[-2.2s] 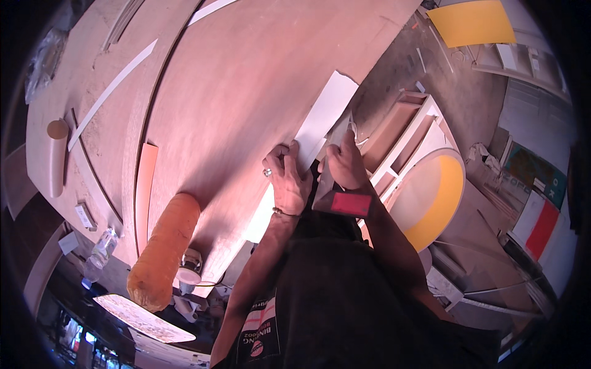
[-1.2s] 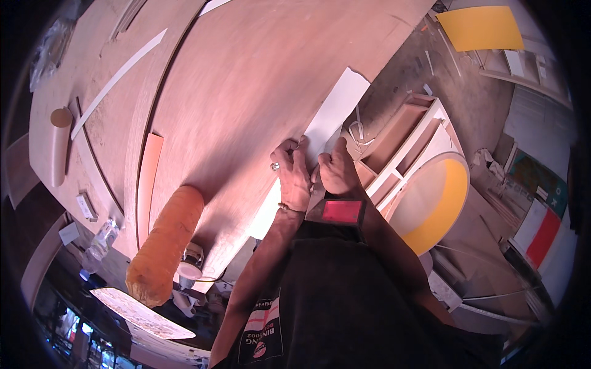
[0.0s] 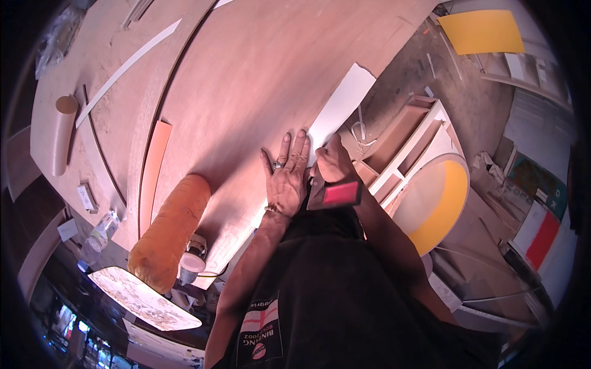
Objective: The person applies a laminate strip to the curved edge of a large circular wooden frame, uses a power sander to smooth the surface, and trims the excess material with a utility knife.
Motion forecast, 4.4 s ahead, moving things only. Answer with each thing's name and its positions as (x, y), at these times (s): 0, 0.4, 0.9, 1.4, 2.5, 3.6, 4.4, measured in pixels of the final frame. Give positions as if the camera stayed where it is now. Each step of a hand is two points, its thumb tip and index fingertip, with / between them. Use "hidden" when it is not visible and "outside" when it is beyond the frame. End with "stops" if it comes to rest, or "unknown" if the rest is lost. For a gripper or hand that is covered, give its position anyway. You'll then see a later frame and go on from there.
white laminate strip: (319, 137) (312, 146) stops
metal try square with red handle: (330, 194) (329, 220) (325, 201) (329, 210) (321, 221) (317, 213) (318, 222)
left hand: (306, 170)/(307, 139) (290, 183)/(297, 153) (288, 180)/(296, 151) (299, 191)/(297, 150) stops
right hand: (317, 148)/(328, 145) (318, 165)/(323, 160) (312, 154)/(322, 152) (315, 160)/(321, 153) (310, 168)/(317, 164) (306, 167)/(317, 160) (311, 174)/(321, 168)

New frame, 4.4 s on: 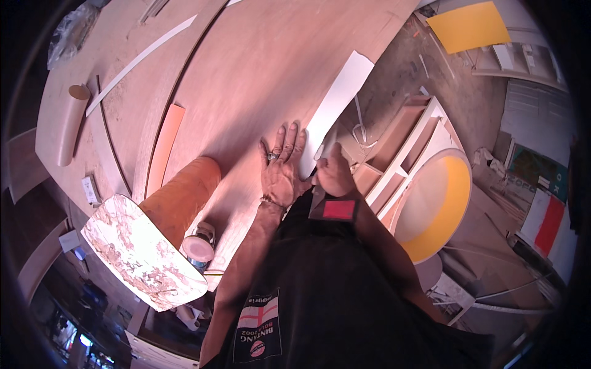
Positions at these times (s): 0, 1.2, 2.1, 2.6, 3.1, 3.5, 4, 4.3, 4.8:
white laminate strip: (318, 129) (311, 138) stops
metal try square with red handle: (329, 208) (320, 238) (321, 237) (314, 234) (310, 234) (307, 228) (310, 236) (306, 235) (300, 239)
left hand: (311, 174)/(304, 130) (300, 194)/(293, 161) (292, 195)/(297, 180) (287, 193)/(287, 175) stops
right hand: (318, 159)/(328, 154) (305, 188)/(315, 177) (303, 186)/(311, 179) (299, 182)/(308, 178) (299, 181)/(307, 177) (295, 176)/(304, 168) (295, 183)/(307, 174) (294, 182)/(304, 179) (292, 186)/(303, 180)

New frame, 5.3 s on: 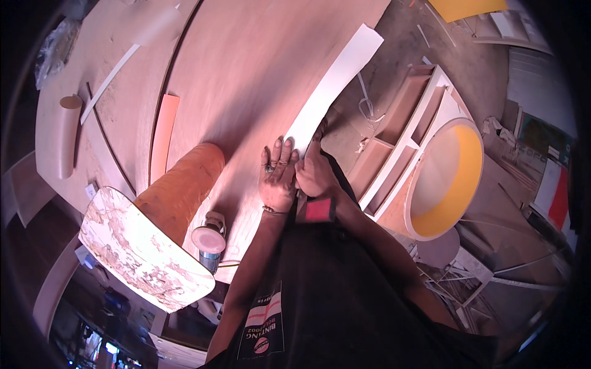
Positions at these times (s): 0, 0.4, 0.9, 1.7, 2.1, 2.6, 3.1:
metal try square with red handle: (312, 210) (316, 212) (324, 213) (321, 227) (316, 227) (318, 221) (396, 101)
left hand: (292, 164)/(295, 151) (294, 167)/(296, 152) (297, 169)/(297, 154) (296, 171)/(297, 157) (296, 171)/(297, 156) (296, 170)/(294, 153) (310, 151)/(289, 128)
right hand: (297, 160)/(311, 152) (294, 171)/(307, 152) (303, 166)/(312, 160) (301, 171)/(313, 167) (300, 169)/(312, 165) (308, 172)/(317, 167) (399, 40)/(405, 29)

